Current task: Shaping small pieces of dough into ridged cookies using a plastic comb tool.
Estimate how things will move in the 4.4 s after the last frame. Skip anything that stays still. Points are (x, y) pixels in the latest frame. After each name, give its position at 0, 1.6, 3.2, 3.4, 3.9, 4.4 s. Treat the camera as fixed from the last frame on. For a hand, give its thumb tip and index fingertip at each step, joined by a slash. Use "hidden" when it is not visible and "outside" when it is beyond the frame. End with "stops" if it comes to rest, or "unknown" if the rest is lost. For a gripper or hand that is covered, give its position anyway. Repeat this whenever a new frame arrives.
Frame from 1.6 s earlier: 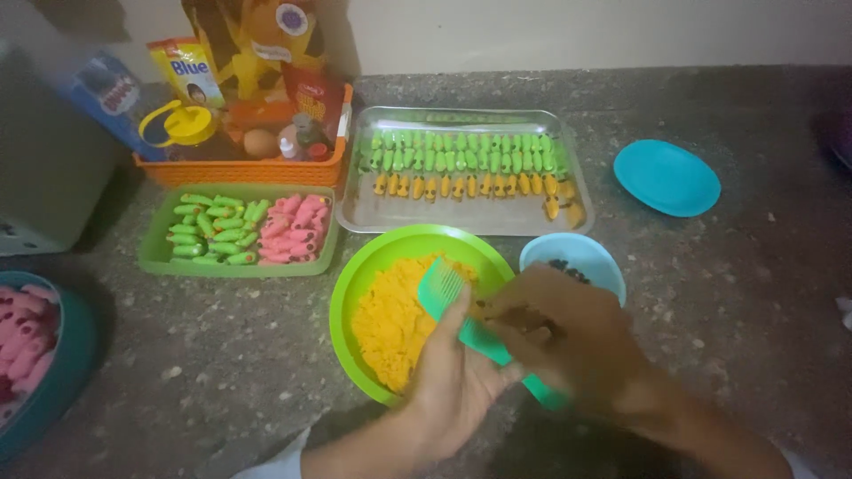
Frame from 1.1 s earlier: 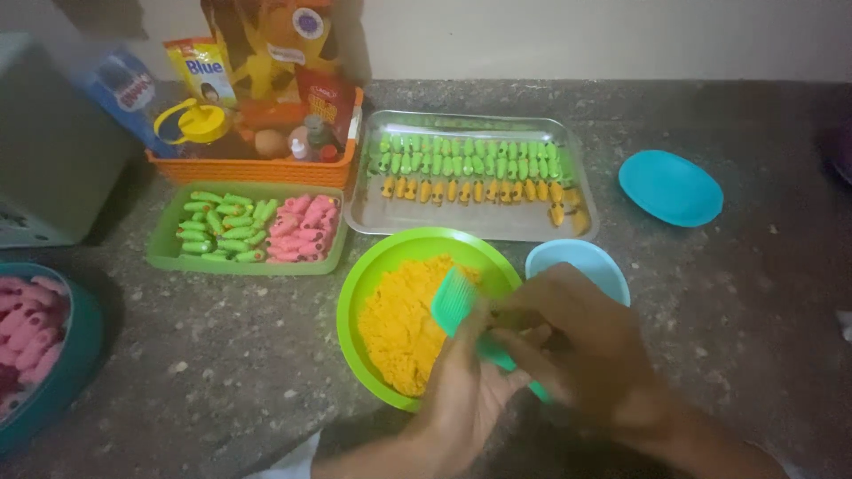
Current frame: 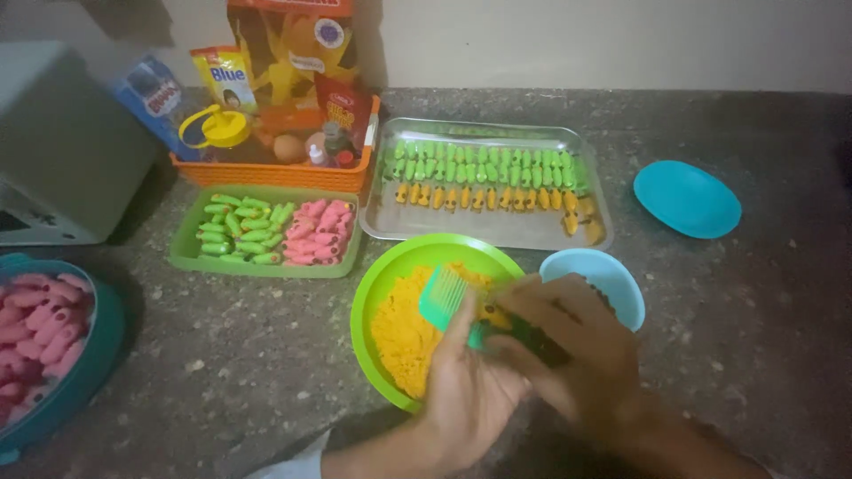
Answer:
green plastic comb: (479, 333) hidden hidden (498, 316) (400, 242) (403, 244)
ridged yellow cookie: (495, 315) hidden (555, 227) stops
right hand: (495, 341)/(503, 300) (567, 210)/(568, 216) (562, 191)/(556, 198) (502, 231)/(494, 227) (456, 331)/(452, 307) (466, 342)/(462, 302)

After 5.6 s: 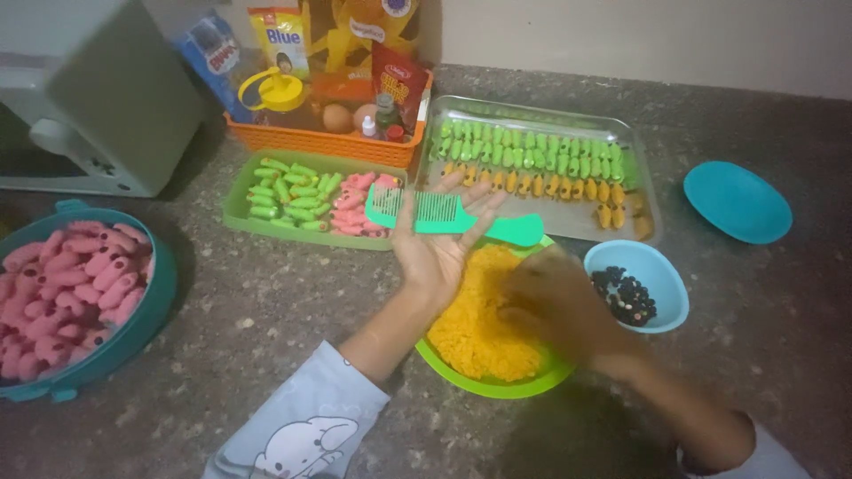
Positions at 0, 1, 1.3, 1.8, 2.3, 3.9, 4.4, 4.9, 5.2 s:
green plastic comb: (453, 218) (491, 231) (473, 213) (471, 218) (480, 224) (498, 236) (499, 242) (511, 248) (480, 223)
small piece of yellow dough: hidden (470, 269) (452, 250) (452, 252) (459, 258) (474, 275) hidden hidden hidden
left hand: (407, 190)/(458, 176) (461, 204)/(505, 203) (434, 189)/(482, 172) (436, 189)/(478, 173) (446, 194)/(497, 182) (470, 209)/(521, 207) (482, 244)/(484, 218) (478, 213)/(485, 173) (443, 195)/(474, 168)
right hand: (503, 321)/(499, 284) (494, 276)/(511, 271) (513, 301)/(519, 299) (499, 354)/(505, 344) (504, 299)/(505, 275) (484, 290)/(494, 274) (552, 248)/(513, 176) (573, 201)/(576, 133) (588, 222)/(574, 149)

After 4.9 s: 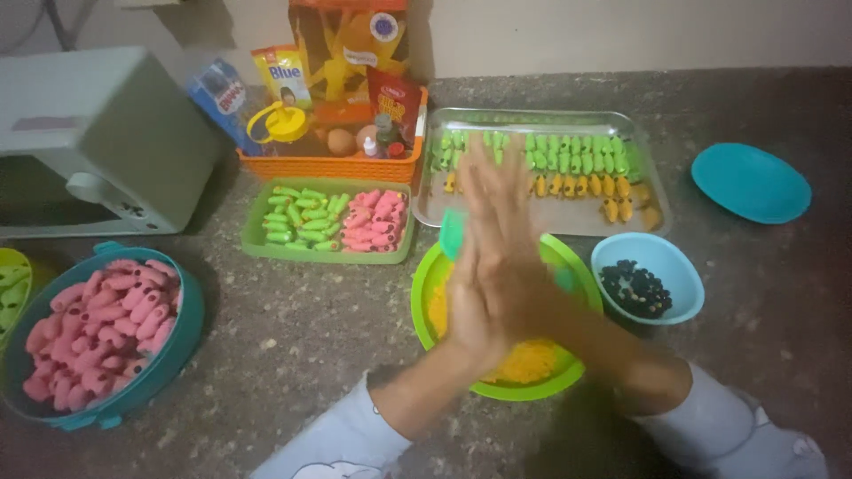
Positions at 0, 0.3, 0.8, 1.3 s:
green plastic comb: (506, 255) (475, 234) (467, 236) (477, 238)
left hand: (468, 225)/(476, 185) (435, 210)/(466, 181) (436, 204)/(472, 179) (448, 216)/(501, 204)
right hand: (565, 204)/(560, 139) (576, 225)/(552, 157) (483, 246)/(433, 188) (489, 237)/(452, 198)

